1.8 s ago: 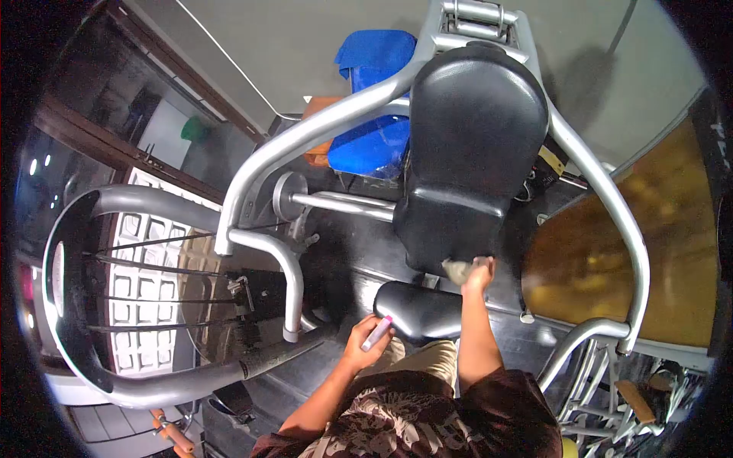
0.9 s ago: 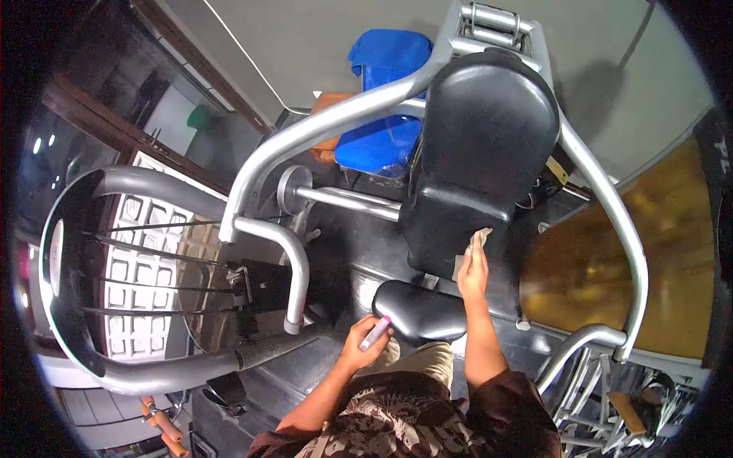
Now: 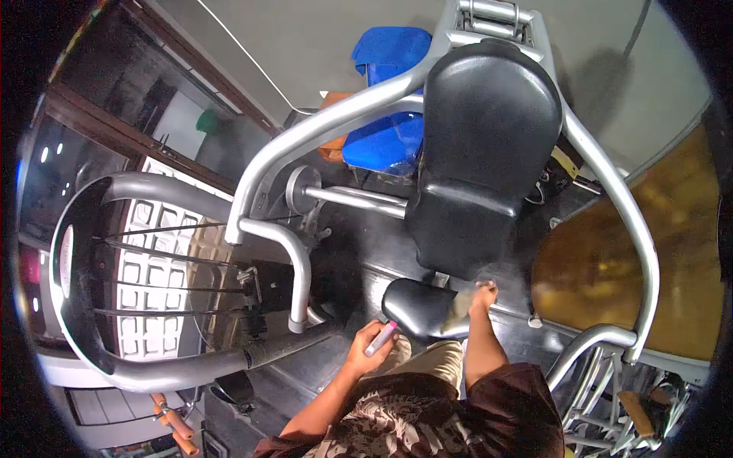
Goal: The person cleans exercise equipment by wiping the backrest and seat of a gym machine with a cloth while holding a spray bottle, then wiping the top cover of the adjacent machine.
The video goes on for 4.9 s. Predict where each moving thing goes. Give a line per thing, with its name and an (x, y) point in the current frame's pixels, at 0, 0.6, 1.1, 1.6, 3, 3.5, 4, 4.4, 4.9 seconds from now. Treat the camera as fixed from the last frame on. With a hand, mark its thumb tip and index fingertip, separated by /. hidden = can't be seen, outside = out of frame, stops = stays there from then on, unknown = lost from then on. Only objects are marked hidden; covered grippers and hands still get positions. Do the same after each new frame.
beige cleaning cloth: (462, 306) (479, 262) (463, 257) (469, 242) (452, 250) (434, 256) (475, 294) (446, 276) (416, 239)
small spray bottle with pink nozzle: (381, 338) (382, 334) (375, 332) (376, 330) (366, 345) (370, 350) (383, 342) (375, 351) (370, 347)
left hand: (394, 338)/(393, 338) (395, 332)/(394, 331) (388, 332)/(386, 330) (388, 329)/(386, 329) (376, 340)/(374, 340) (380, 344)/(378, 346) (391, 336)/(389, 336) (385, 345)/(383, 345) (380, 342)/(379, 343)
right hand: (489, 282)/(487, 278) (499, 246)/(517, 235) (490, 253)/(486, 247) (471, 259)/(468, 235) (455, 239)/(444, 229) (437, 233)/(429, 219) (459, 263)/(456, 256) (441, 259)/(438, 257) (415, 225)/(411, 216)

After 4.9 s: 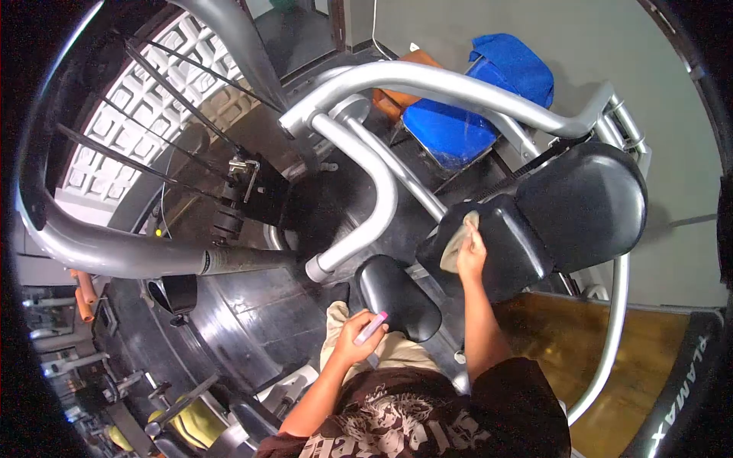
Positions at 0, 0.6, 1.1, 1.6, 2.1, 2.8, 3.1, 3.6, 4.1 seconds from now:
beige cleaning cloth: (457, 244) (448, 239) (439, 258) (436, 311) (445, 279) (448, 315) (467, 274) (467, 280) (454, 337)
small spray bottle with pink nozzle: (371, 327) (357, 328) (348, 336) (358, 336) (372, 337) (378, 337) (384, 336) (385, 334) (392, 329)
left hand: (385, 328)/(382, 326) (371, 327)/(367, 327) (362, 336)/(358, 336) (372, 335)/(369, 335) (387, 337)/(381, 336) (394, 338)/(390, 337) (400, 336)/(394, 337) (400, 334)/(394, 335) (407, 330)/(402, 330)
right hand: (465, 232)/(465, 222) (461, 224)/(462, 211) (442, 245)/(443, 237) (438, 270)/(440, 268) (449, 266)/(447, 261) (456, 282)/(455, 278) (478, 257)/(478, 246) (469, 285)/(468, 277) (459, 304)/(460, 304)

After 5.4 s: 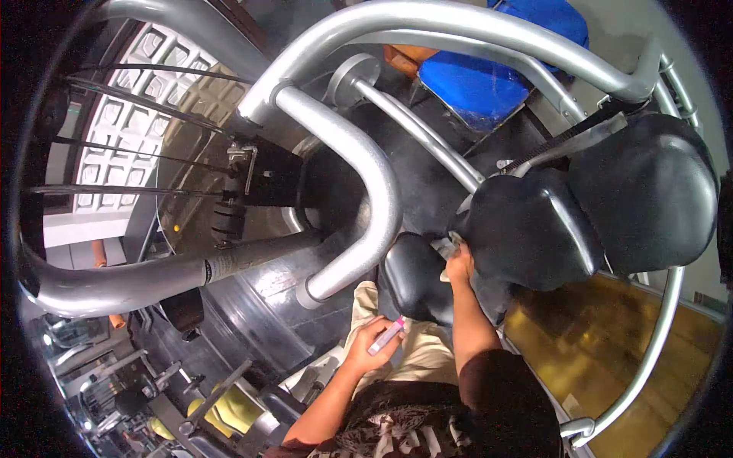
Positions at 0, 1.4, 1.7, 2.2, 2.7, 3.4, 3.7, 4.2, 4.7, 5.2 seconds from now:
beige cleaning cloth: (449, 252) (477, 270) (473, 295) (462, 287) (487, 279) (461, 299) (497, 275) (460, 278) (498, 282) (447, 341)
small spray bottle with pink nozzle: (386, 335) (403, 357) (398, 358) (406, 358) (414, 349) (431, 354) (421, 353) (391, 343) (385, 338) (376, 322)
left hand: (399, 335)/(399, 332) (417, 358)/(415, 355) (412, 358)/(410, 356) (420, 357)/(418, 354) (428, 349)/(425, 347) (442, 358)/(443, 355) (431, 358)/(432, 355) (399, 350)/(403, 345) (395, 344)/(397, 342) (384, 329)/(384, 324)
right hand: (457, 248)/(458, 241) (489, 263)/(488, 256) (483, 271)/(484, 262) (472, 269)/(473, 265) (493, 274)/(493, 267) (493, 290)/(488, 287) (521, 268)/(517, 262) (484, 272)/(489, 273) (528, 282)/(527, 279) (464, 336)/(460, 327)

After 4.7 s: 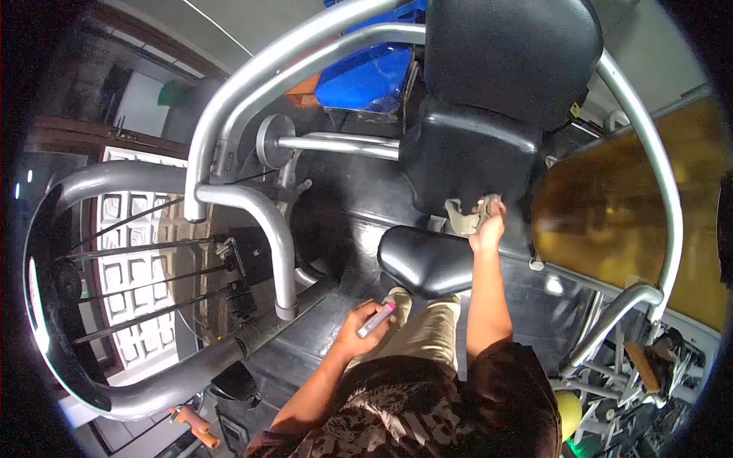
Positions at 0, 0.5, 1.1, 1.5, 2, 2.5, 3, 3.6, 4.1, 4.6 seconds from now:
beige cleaning cloth: (467, 218) (468, 297) (488, 324) (503, 325) (515, 286) (477, 263) (489, 256) (487, 255) (467, 285) (463, 318)
small spray bottle with pink nozzle: (377, 319) (378, 313) (405, 327) (437, 346) (457, 333) (443, 350) (439, 350) (438, 348) (444, 338) (447, 325)
left hand: (389, 320)/(390, 317) (387, 315)/(387, 311) (416, 328)/(412, 327) (448, 343)/(443, 345) (464, 332)/(463, 331) (450, 349)/(449, 348) (448, 345)/(447, 345) (448, 343)/(446, 344) (454, 335)/(453, 335) (453, 324)/(451, 324)
right hand: (494, 200)/(491, 198) (480, 283)/(473, 279) (495, 310)/(492, 310) (500, 317)/(498, 315) (508, 281)/(514, 272) (479, 273)/(479, 263) (490, 257)/(490, 250) (490, 263)/(490, 256) (476, 287)/(472, 279) (470, 318)/(464, 312)

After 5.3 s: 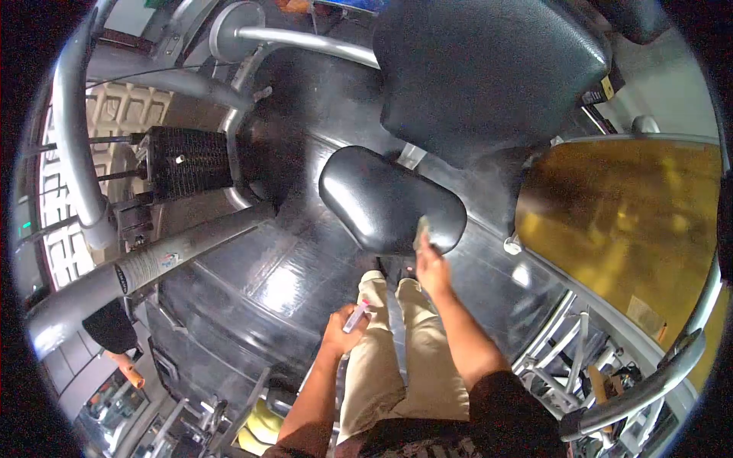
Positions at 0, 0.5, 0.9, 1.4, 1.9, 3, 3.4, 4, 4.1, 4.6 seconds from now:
beige cleaning cloth: (421, 235) (450, 208) (403, 271) (465, 214) (395, 263) (442, 251) (448, 200) (423, 243) (454, 213) (383, 224)
small spray bottle with pink nozzle: (356, 316) (340, 297) (347, 293) (347, 298) (332, 304) (345, 294) (321, 302) (335, 287) (333, 287) (316, 291)
left hand: (366, 316)/(363, 314) (350, 300)/(351, 296) (357, 295)/(359, 292) (357, 299)/(358, 295) (342, 307)/(342, 305) (357, 294)/(356, 292) (331, 303)/(330, 304) (346, 287)/(343, 287) (343, 289)/(341, 287) (326, 293)/(326, 292)
right hand: (421, 253)/(422, 232) (440, 221)/(445, 210) (408, 284)/(411, 270) (464, 220)/(467, 213) (403, 275)/(403, 259) (443, 266)/(446, 258) (439, 211)/(443, 200) (431, 256)/(432, 245) (454, 227)/(460, 219) (381, 247)/(377, 226)

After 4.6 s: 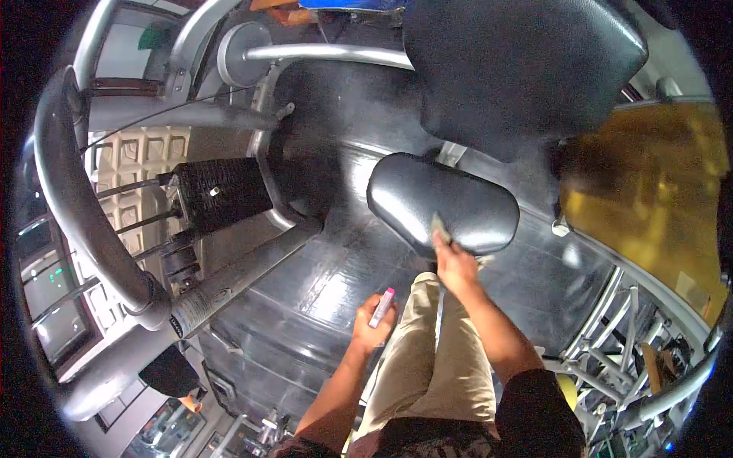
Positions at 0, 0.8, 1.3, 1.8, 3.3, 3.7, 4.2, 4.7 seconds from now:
beige cleaning cloth: (440, 230) (418, 246) (500, 217) (440, 291) (439, 263) (483, 173) (468, 255) (443, 203)
small spray bottle with pink nozzle: (381, 308) (389, 294) (385, 306) (380, 304) (384, 287) (377, 295) (371, 295) (365, 290)
left hand: (392, 308)/(392, 308) (403, 292)/(400, 294) (397, 305)/(393, 308) (392, 305)/(389, 304) (396, 282)/(392, 280) (391, 292)/(386, 292) (383, 289)/(379, 288) (380, 282)/(377, 284)
right hand: (440, 253)/(434, 233) (428, 264)/(425, 256) (499, 205)/(502, 200) (425, 300)/(423, 291) (448, 270)/(447, 261) (480, 172)/(484, 160) (425, 280)/(418, 271) (443, 231)/(442, 208)

